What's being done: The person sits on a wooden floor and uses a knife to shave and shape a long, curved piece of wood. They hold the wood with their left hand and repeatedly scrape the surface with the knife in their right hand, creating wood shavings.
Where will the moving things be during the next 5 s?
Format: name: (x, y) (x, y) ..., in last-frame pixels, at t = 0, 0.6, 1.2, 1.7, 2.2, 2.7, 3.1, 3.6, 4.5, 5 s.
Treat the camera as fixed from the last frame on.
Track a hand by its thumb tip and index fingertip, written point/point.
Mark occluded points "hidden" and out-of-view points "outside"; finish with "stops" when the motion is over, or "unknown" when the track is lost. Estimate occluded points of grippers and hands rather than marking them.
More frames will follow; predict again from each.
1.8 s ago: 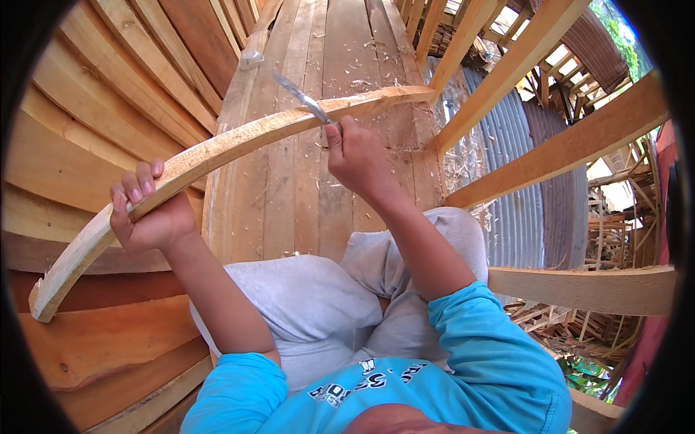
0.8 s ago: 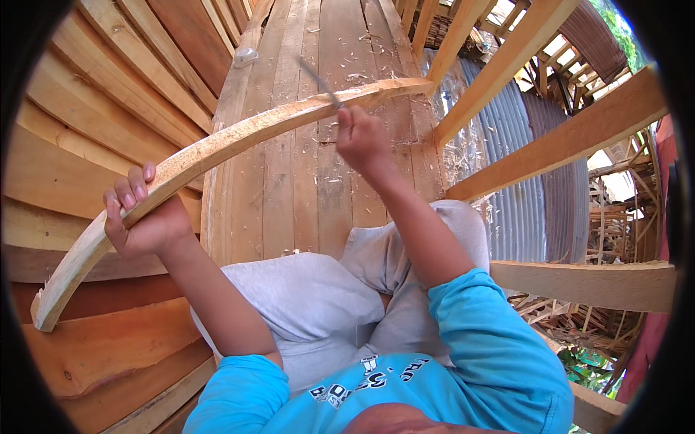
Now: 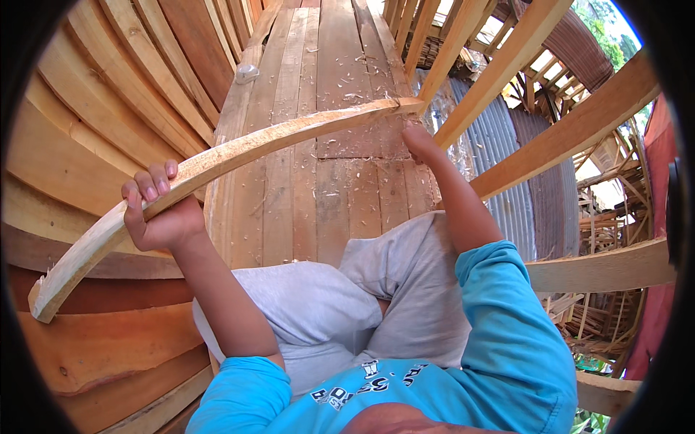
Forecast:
long curved piece of wood: (223, 157) (258, 143) (259, 142) (248, 148) (260, 143) stops
knife with dark handle: (402, 113) (397, 111) (367, 115) (344, 114) (389, 108) (394, 106) (390, 109) (379, 106) (396, 106) (395, 103)
left hand: (132, 191)/(142, 200) (133, 191)/(140, 200) (130, 192)/(139, 204) (129, 194)/(138, 205) (132, 194)/(139, 204) (130, 191)/(139, 201) (129, 192)/(139, 205) (127, 196)/(137, 209) (243, 167)/(224, 126) (289, 285)/(364, 256)
right hand: (410, 127)/(410, 138) (397, 119)/(397, 132) (368, 128)/(374, 140) (369, 119)/(372, 134) (386, 116)/(388, 130) (394, 113)/(395, 128) (387, 114)/(388, 131) (389, 115)/(392, 129) (402, 120)/(403, 120) (404, 119)/(406, 117)

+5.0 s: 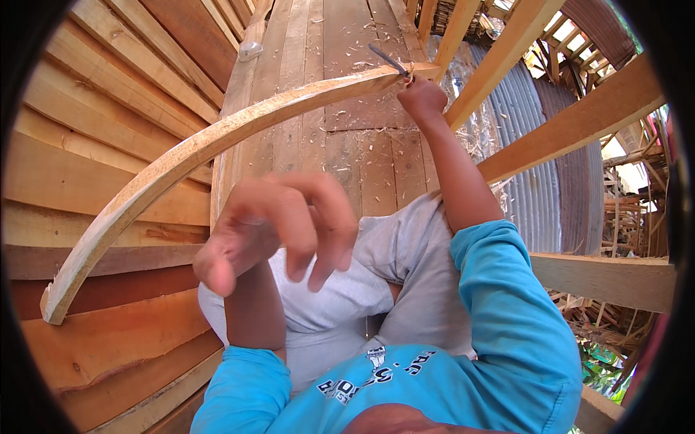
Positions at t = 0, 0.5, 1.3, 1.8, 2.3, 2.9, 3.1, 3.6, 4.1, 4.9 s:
long curved piece of wood: (223, 133) (223, 133) (223, 133) (223, 133) (223, 133) (234, 127) (240, 122) (245, 121) (255, 114) hidden
knife with dark handle: (402, 71) (407, 71) (410, 69) (409, 74) (407, 78) (389, 76) (422, 83) (394, 75) (416, 74) (396, 74)
left hand: (241, 293)/(331, 257) (220, 410)/(304, 432) (283, 432)/(345, 433) (306, 175)/(300, 157) (193, 184)/(199, 109) (159, 189)/(160, 177) (160, 187)/(161, 174) (158, 191)/(157, 179) (159, 190)/(157, 179) unknown
right hand: (412, 87)/(415, 84) (411, 87)/(416, 82) (412, 85)/(418, 83) (410, 86)/(415, 90) (404, 86)/(408, 95) (396, 88)/(399, 95) (417, 89)/(419, 99) (401, 81)/(405, 91) (411, 79)/(414, 89) (407, 83)/(409, 91)

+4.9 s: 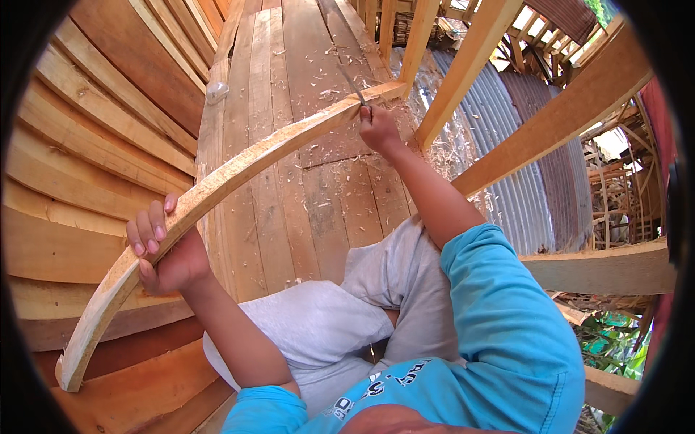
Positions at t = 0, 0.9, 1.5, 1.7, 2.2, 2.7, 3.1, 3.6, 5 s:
long curved piece of wood: hidden (225, 180) (203, 194) (184, 210) (198, 199) (211, 190) (194, 201) (213, 187) (226, 175)
knife with dark handle: (362, 99) (380, 95) (383, 93) (380, 95) (388, 99) (388, 96) (393, 95) (428, 89) (407, 99)
right hand: (375, 106)/(377, 114) (386, 104)/(392, 112) (389, 102)/(398, 108) (386, 101)/(395, 107) (387, 105)/(385, 119) (391, 105)/(399, 110) (396, 106)/(404, 109) (418, 101)/(422, 110) (392, 118)/(395, 117)

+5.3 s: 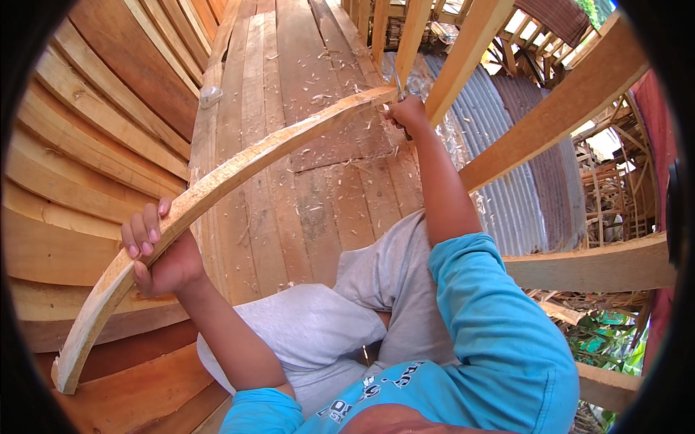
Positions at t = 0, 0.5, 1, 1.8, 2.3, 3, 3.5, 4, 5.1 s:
knife with dark handle: (401, 93) (406, 83) (405, 87) (396, 94) (396, 102) (384, 90) (366, 105) (339, 113) (369, 103)
right hand: (390, 111)/(397, 113) (397, 93)/(402, 95) (385, 98)/(393, 102) (377, 104)/(387, 109) (383, 115)/(392, 115) (382, 99)/(385, 102) (368, 116)/(374, 118) (353, 109)/(354, 128) (383, 106)/(383, 118)

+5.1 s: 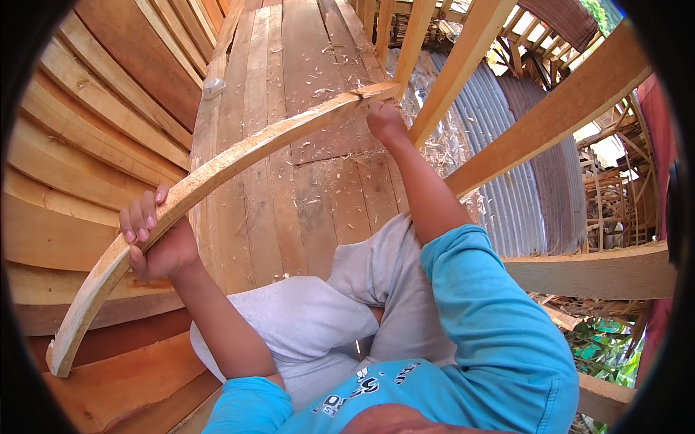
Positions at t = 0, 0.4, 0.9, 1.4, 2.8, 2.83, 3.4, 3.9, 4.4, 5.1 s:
right hand: (378, 102)/(379, 114) (380, 98)/(382, 110) (379, 98)/(383, 110) (373, 103)/(371, 119) (366, 101)/(367, 110) (366, 101)/(368, 110) (361, 94)/(373, 98) (360, 92)/(370, 100) (361, 91)/(371, 95) (377, 106)/(376, 103)

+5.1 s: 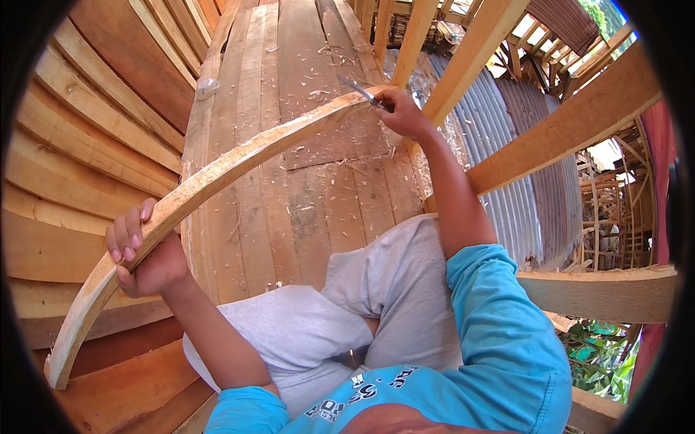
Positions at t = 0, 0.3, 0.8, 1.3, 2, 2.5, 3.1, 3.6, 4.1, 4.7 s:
long curved piece of wood: (206, 180) (209, 176) (197, 187) (194, 189) (193, 190) (186, 194) (193, 189) (200, 184) stops
knife with dark handle: (371, 99) (364, 104) (367, 101) (367, 104) (354, 108) (367, 103) (367, 105) (366, 106) (360, 97) (374, 99)
right hand: (376, 110)/(375, 107) (371, 113)/(374, 117) (377, 111)/(383, 108) (373, 117)/(377, 110) (373, 102)/(376, 116) (382, 104)/(381, 119) (369, 102)/(368, 117) (367, 111)/(375, 131) (361, 101)/(365, 94) (370, 106)/(377, 114)

